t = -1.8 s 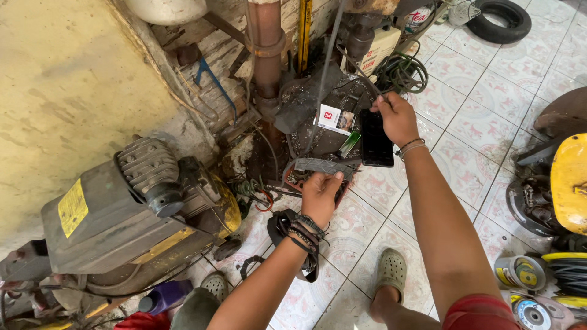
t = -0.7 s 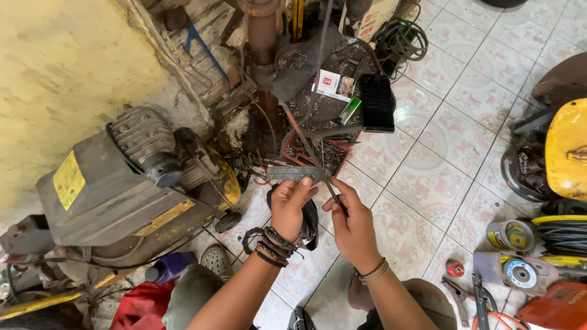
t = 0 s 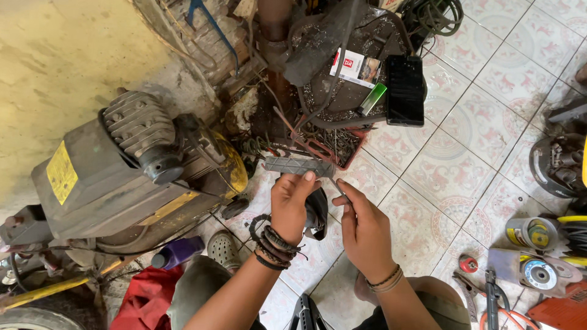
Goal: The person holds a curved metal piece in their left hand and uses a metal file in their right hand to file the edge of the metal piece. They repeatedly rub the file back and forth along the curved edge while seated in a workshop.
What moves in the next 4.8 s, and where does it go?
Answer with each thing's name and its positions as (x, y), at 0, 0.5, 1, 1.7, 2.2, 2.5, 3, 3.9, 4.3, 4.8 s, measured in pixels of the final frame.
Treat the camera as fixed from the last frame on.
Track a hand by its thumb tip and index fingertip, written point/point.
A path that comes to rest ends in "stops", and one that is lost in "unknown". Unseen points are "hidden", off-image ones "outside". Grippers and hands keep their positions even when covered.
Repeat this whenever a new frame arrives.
curved grey metal piece (brake shoe): (298, 166) (292, 162) (296, 166) (296, 168) (296, 165) (293, 165) (275, 155) (293, 165) (300, 171) (297, 169)
long thin metal file (saw blade) with orange end: (313, 157) (305, 157) (303, 156) (301, 155) (315, 151) (303, 155) (294, 160) (301, 154) stops
left hand: (309, 174)/(308, 187) (303, 169)/(302, 183) (307, 173)/(306, 185) (308, 176)/(308, 187) (305, 173)/(304, 185) (304, 172)/(302, 186) (284, 161)/(285, 178) (308, 174)/(309, 186) (317, 178)/(312, 194) (314, 176)/(299, 198)
right hand: (350, 209)/(341, 183) (347, 208)/(336, 183) (348, 209)/(336, 183) (343, 208)/(333, 183) (350, 206)/(344, 178) (346, 211)/(333, 182) (344, 214)/(327, 186) (345, 210)/(331, 181) stops

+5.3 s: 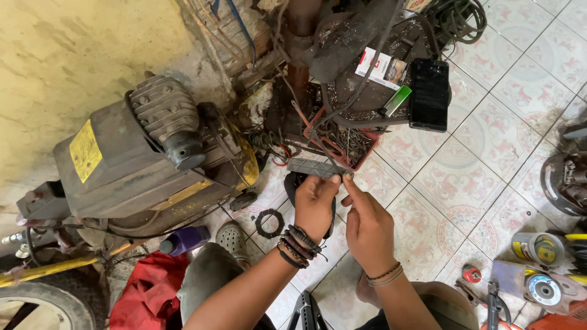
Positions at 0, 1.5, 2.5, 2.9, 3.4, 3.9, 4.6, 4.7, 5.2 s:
curved grey metal piece (brake shoe): (320, 169) (315, 166) (297, 155) (320, 168) (302, 154) (309, 161) (302, 159) stops
long thin metal file (saw blade) with orange end: (325, 149) (322, 152) (315, 157) (326, 151) (321, 156) stops
left hand: (336, 176)/(326, 194) (329, 175)/(320, 193) (308, 161)/(304, 179) (335, 177)/(325, 193) (313, 161)/(310, 178) (325, 169)/(322, 185) (315, 169)/(317, 174) (317, 175)/(319, 178) (317, 175)/(318, 181)

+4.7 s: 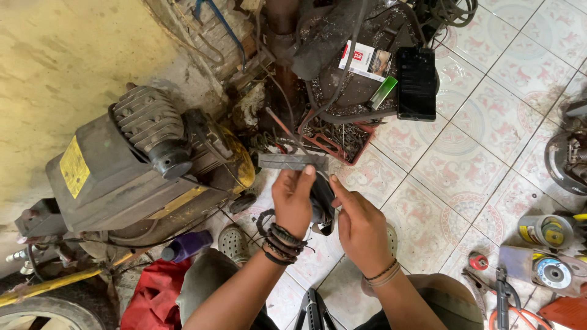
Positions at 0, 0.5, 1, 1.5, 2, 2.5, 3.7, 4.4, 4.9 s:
curved grey metal piece (brake shoe): (293, 161) (292, 163) (287, 159) (310, 173) (279, 151) (270, 150) (306, 168) (280, 153) (316, 165)
long thin metal file (saw blade) with orange end: (305, 153) (305, 153) (302, 155) (312, 145) (305, 159) (299, 160) (308, 150) (305, 161) (335, 144)
left hand: (306, 173)/(308, 176) (306, 174)/(307, 180) (298, 171)/(301, 170) (328, 184)/(328, 187) (287, 156)/(291, 172) (281, 153)/(285, 167) (319, 179)/(319, 182) (293, 157)/(294, 172) (332, 187)/(333, 167)
right hand: (348, 204)/(331, 177) (349, 204)/(331, 178) (348, 205)/(330, 180) (353, 201)/(336, 173) (355, 210)/(334, 182) (353, 210)/(329, 184) (352, 203)/(335, 176) (352, 209)/(333, 183) (363, 203)/(361, 164)

